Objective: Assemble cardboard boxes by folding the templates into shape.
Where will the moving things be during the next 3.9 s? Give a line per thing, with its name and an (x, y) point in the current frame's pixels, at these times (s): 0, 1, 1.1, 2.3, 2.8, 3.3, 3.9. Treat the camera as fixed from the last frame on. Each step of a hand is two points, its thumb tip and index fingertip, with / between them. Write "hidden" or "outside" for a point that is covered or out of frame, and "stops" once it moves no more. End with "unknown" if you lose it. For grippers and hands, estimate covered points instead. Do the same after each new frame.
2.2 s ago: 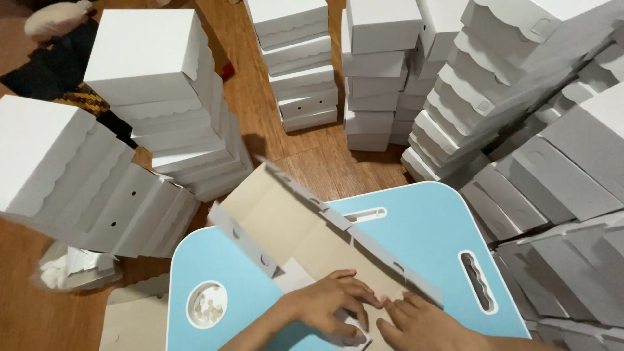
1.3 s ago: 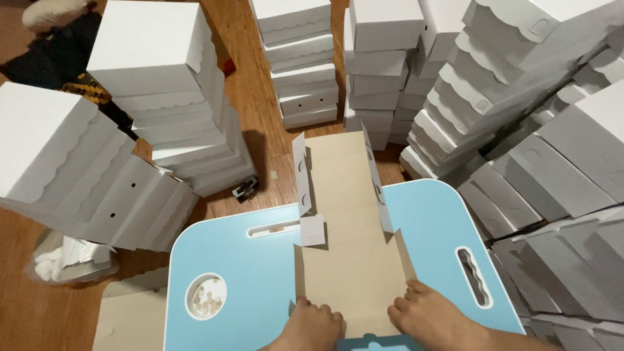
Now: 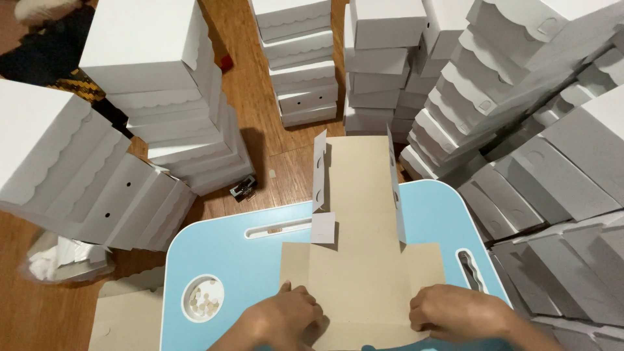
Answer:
cardboard box template: (359, 239) (350, 217) (353, 220) (326, 242) (335, 241) (323, 237) (329, 235)
left hand: (309, 350)/(301, 340) (349, 297)/(347, 246) (347, 299)/(348, 251) (340, 339)/(326, 338) (314, 321)/(317, 318) (323, 320)/(323, 322) (327, 329)/(335, 314)
right hand: (431, 326)/(437, 336) (351, 319)/(340, 272) (353, 341)/(332, 287) outside/(328, 307) outside/(348, 326) (343, 340)/(342, 336) (355, 330)/(356, 336)

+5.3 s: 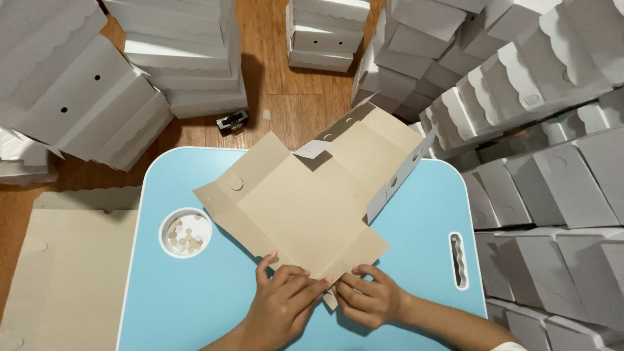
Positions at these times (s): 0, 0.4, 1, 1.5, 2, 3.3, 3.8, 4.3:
cardboard box template: (331, 193) (333, 196) (340, 206) (341, 205) (347, 211) (298, 204) (288, 199) (279, 201)
left hand: (320, 290)/(329, 279) (327, 299)/(334, 283) (328, 300)/(334, 287) (330, 315)/(332, 291) (337, 327)/(329, 303) (324, 302)/(327, 251) (321, 286)/(320, 250) (319, 280)/(316, 249)
right hand: (339, 289)/(340, 295) (344, 296)/(335, 292) (341, 289)/(343, 292) (346, 311)/(345, 307) (343, 306)/(333, 300) (381, 259)/(380, 264) (374, 260)/(386, 250) (372, 238)/(368, 231)

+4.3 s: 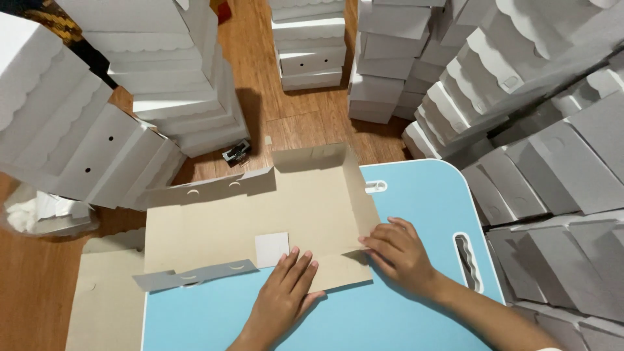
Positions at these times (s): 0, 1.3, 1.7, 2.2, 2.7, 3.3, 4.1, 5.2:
cardboard box template: (273, 220) (275, 227) (275, 228) (276, 230) (271, 230) (293, 215) (329, 200) (340, 204)
left hand: (325, 294)/(315, 263) (360, 246)/(361, 245) (360, 248)/(356, 247) (362, 249)/(363, 245) (359, 252)/(367, 248) (352, 259)/(363, 234) (249, 286)/(239, 267) (265, 275)/(267, 276)
right hand: (369, 247)/(363, 239) (374, 254)/(384, 266) (371, 253)/(383, 266) (374, 252)/(387, 265) (373, 252)/(372, 248) (400, 228)/(387, 229) (350, 249)/(341, 254) (332, 246)/(324, 237)

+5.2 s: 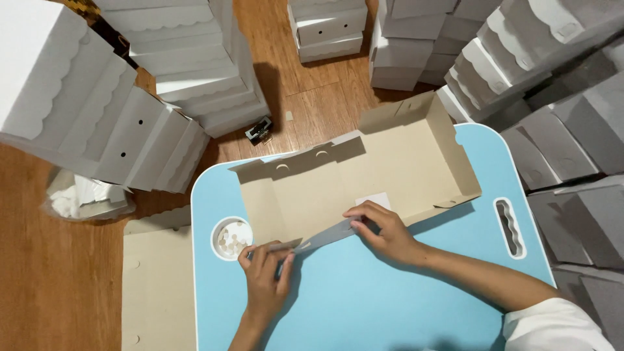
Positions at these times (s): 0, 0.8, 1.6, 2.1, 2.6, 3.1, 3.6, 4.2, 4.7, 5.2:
cardboard box template: (361, 180) (373, 186) (378, 192) (372, 184) (374, 179) (384, 176) (388, 172) (389, 168) (387, 170) (385, 172)
left hand: (288, 256)/(290, 257) (297, 258)/(306, 251) (289, 253)/(295, 250) (296, 254)/(303, 250) (357, 257)/(353, 219) (353, 250)/(353, 204) (306, 160)/(283, 123) (311, 116)/(306, 118) (330, 127)/(341, 120) (334, 132)/(348, 97)
right hand: (354, 224)/(346, 216) (347, 245)/(339, 243) (397, 257)/(373, 203) (383, 228)/(362, 225) (356, 250)/(353, 247) (360, 247)/(351, 235) (370, 230)/(338, 226) (377, 231)/(328, 229) (372, 229)/(321, 230) (369, 236)/(322, 235)

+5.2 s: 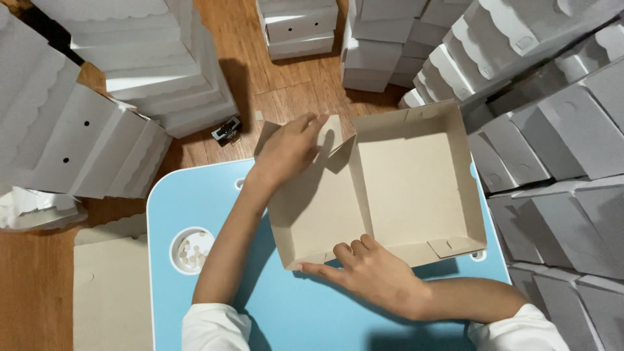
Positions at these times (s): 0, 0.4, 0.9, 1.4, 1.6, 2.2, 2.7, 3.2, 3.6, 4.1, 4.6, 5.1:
cardboard box template: (365, 193) (365, 193) (367, 196) (369, 185) (379, 188) (377, 190) (363, 204) (355, 214) (352, 212) (355, 190) (348, 174) (328, 157)
left hand: (311, 148)/(326, 113) (248, 144)/(236, 163) (289, 163)/(295, 134) (316, 256)/(321, 267) (322, 250)/(324, 263) (311, 258)/(324, 248) (307, 265)/(311, 256) (301, 256)/(297, 248) (301, 258)/(297, 250) (312, 265)/(301, 249) (327, 267)/(320, 261) (299, 245)/(308, 235)
right hand: (348, 261)/(298, 262) (353, 259)/(297, 264) (352, 264)/(303, 265) (368, 257)/(355, 261) (358, 257)/(351, 259) (330, 276)/(335, 278) (341, 273)/(339, 285) (338, 276)/(337, 284) (341, 278)/(340, 286) (333, 273)/(342, 285) (328, 271)/(339, 275) (316, 246)/(326, 250)

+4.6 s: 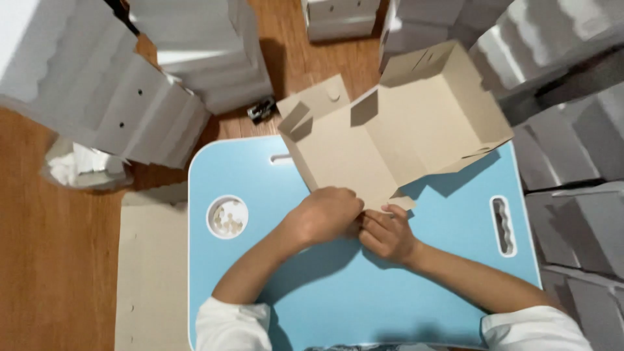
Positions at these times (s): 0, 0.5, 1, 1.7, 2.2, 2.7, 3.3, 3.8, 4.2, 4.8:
cardboard box template: (388, 137) (371, 117) (384, 153) (395, 152) (395, 146) (398, 144) (394, 139) (397, 141) (396, 146) (400, 143)
left hand: (355, 226)/(348, 220) (330, 203)/(341, 194) (315, 221)/(323, 213) (329, 219)/(333, 211) (331, 210)/(335, 201) (334, 221)/(339, 212) (337, 228)/(340, 214) (336, 227)/(337, 213) (338, 232)/(338, 213) (353, 246)/(345, 220)
right hand: (354, 230)/(365, 234) (347, 205)/(356, 210) (346, 228)/(353, 230) (348, 242)/(352, 240) (347, 233)/(351, 231) (356, 233)/(356, 229) (348, 225)/(355, 226) (350, 225)/(358, 227) (350, 225)/(357, 226) (349, 224)/(348, 224)

